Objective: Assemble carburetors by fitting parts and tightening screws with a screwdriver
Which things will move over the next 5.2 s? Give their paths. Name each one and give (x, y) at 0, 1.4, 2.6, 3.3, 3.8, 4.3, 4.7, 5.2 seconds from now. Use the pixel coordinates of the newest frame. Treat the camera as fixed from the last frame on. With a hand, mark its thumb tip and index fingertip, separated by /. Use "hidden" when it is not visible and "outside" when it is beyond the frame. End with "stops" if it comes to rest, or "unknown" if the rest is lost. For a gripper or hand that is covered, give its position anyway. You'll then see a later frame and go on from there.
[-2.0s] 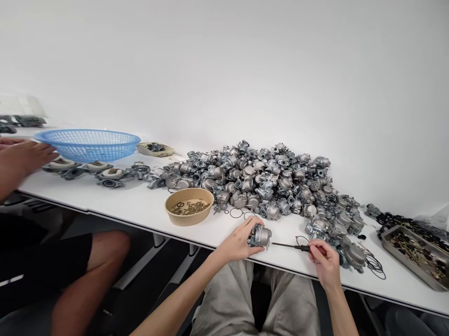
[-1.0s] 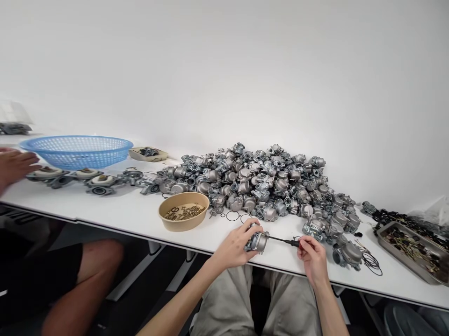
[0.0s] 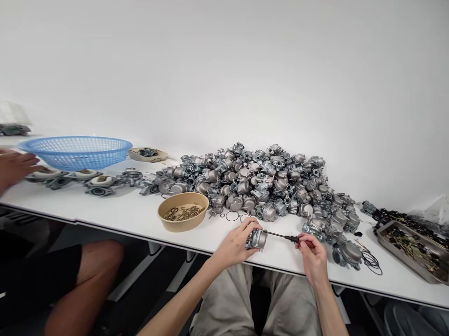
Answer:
red and black screwdriver: (295, 239) (291, 241) (292, 240) (292, 240) (292, 241) (292, 239) (287, 233) (287, 235)
right hand: (302, 241)/(301, 240) (299, 239)/(296, 236) (300, 238)/(298, 238) (299, 238)/(297, 239) (297, 242)/(298, 240) (299, 235)/(297, 246) (292, 236)/(293, 233) (292, 239)/(292, 236)

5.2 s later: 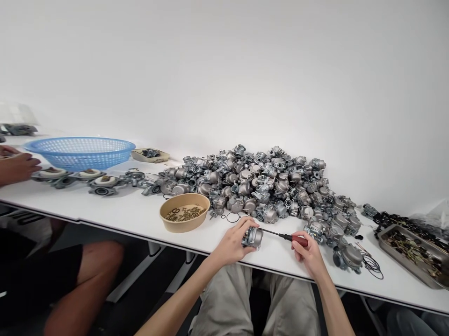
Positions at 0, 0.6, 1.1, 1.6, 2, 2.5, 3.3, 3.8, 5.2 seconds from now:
left hand: (252, 247)/(258, 229) (252, 248)/(258, 229) (251, 248)/(257, 230) (252, 249)/(258, 230) (252, 248)/(258, 230) (253, 249)/(258, 229) (260, 247)/(261, 227) (262, 250)/(262, 230) (258, 241)/(257, 225)
right hand: (292, 241)/(292, 238) (294, 238)/(292, 239) (295, 238)/(293, 242) (294, 238)/(293, 240) (294, 238)/(293, 239) (293, 240)/(294, 236) (296, 238)/(296, 239) (298, 238)/(296, 240) (300, 236)/(300, 242)

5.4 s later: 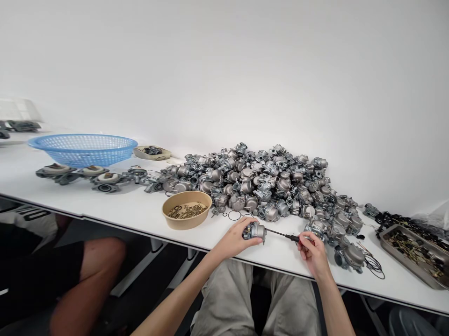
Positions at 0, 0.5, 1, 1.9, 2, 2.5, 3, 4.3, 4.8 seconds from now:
left hand: (260, 238)/(259, 223) (260, 238)/(259, 224) (260, 239)/(259, 224) (258, 247)/(260, 225) (258, 248)/(260, 225) (257, 248)/(260, 225) (258, 247)/(260, 224) (259, 251)/(258, 224) (259, 246)/(255, 224)

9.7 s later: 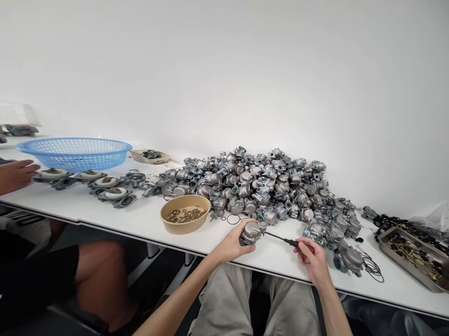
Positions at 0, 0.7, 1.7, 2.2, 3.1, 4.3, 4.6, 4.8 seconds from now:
left hand: (254, 247)/(257, 223) (247, 244)/(255, 218) (250, 225)/(249, 215) unknown

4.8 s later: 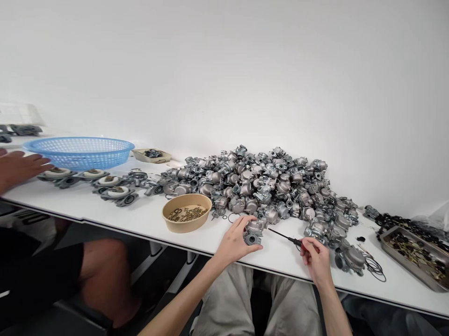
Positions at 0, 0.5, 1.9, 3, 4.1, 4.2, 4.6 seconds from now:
silver metal carburetor: (254, 231) (252, 230) (252, 230) (260, 225) (265, 233) stops
left hand: (258, 244)/(256, 220) (254, 240)/(254, 219) (253, 238)/(254, 219) (259, 222)/(256, 214) (263, 245)/(265, 218) (262, 247)/(266, 218) (257, 250)/(266, 219)

